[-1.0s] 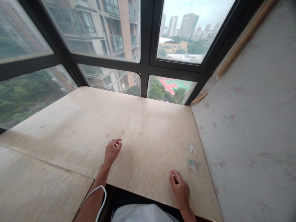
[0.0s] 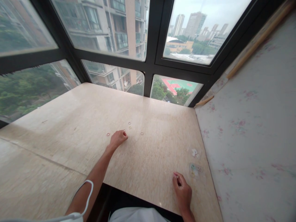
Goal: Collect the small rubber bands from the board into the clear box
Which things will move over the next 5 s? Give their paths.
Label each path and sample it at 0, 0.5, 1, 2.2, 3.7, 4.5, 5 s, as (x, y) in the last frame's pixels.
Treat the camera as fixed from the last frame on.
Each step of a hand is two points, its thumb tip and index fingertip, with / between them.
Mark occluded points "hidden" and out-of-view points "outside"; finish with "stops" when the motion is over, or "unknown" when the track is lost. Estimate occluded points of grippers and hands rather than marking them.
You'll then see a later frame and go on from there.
small tan rubber band: (127, 137) (159, 149) (197, 173) hidden hidden hidden hidden
small yellowish rubber band: (130, 128) (130, 128) (130, 128) (130, 128) (166, 152) (197, 174) hidden
left hand: (126, 137)/(126, 138) (158, 147)/(155, 149) (195, 171)/(194, 170) (131, 156)/(132, 155) (129, 155)/(131, 154) (132, 156)/(132, 154) (128, 149)/(129, 149)
right hand: (175, 176)/(174, 174) (175, 175)/(173, 173) (176, 176)/(173, 176) (149, 147)/(148, 145) (166, 151)/(167, 152) (198, 174)/(200, 176) (177, 183)/(177, 186)

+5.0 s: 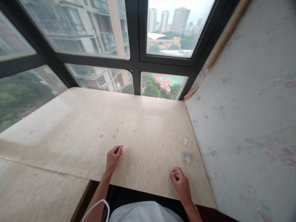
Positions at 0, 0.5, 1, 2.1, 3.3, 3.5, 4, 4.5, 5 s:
small orange rubber band: (115, 137) (115, 137) (116, 141) (189, 158) hidden hidden hidden hidden hidden
left hand: (122, 147)/(123, 147) (113, 138)/(113, 138) (115, 140)/(114, 142) (189, 158)/(189, 158) (126, 161)/(127, 159) (125, 161)/(127, 160) (122, 160)/(125, 158) stops
right hand: (170, 172)/(171, 174) (164, 170)/(164, 171) (164, 169)/(164, 170) (166, 171)/(165, 169) (150, 151)/(150, 151) (138, 135)/(138, 132) (136, 134)/(137, 133) (144, 137)/(144, 137) (139, 131)/(140, 129)

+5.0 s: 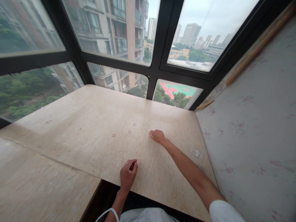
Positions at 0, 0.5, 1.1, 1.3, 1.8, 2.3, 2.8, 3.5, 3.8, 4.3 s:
small brown rubber band: (149, 134) (149, 134) (182, 150) (201, 164) hidden hidden hidden hidden hidden hidden
small red rubber band: (114, 135) (114, 135) (114, 135) (114, 135) (114, 135) (114, 135) (115, 135) (123, 145) (147, 151) (185, 159)
left hand: (136, 162)/(137, 162) (136, 162)/(137, 162) (137, 162)/(137, 161) (138, 163)/(138, 162) (140, 166)/(140, 165) (132, 158)/(132, 157) (113, 136)/(113, 135) (123, 142)/(122, 144) (146, 150)/(144, 149) (187, 160)/(184, 160)
right hand: (151, 135)/(152, 134) (151, 135)/(151, 137) (183, 150)/(180, 151) (202, 164)/(198, 165) (214, 178)/(208, 175) (192, 178)/(188, 176) (183, 177)/(181, 175) (183, 177)/(181, 175) (184, 177)/(181, 175) (186, 177)/(181, 174)

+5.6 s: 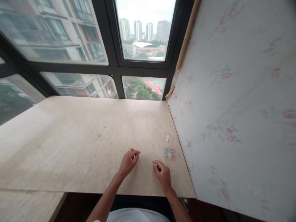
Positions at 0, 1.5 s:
small dark rubber band: (99, 135) (102, 142)
left hand: (138, 154)/(141, 154) (103, 157)/(106, 154)
right hand: (155, 164)/(152, 163) (102, 141)/(105, 143)

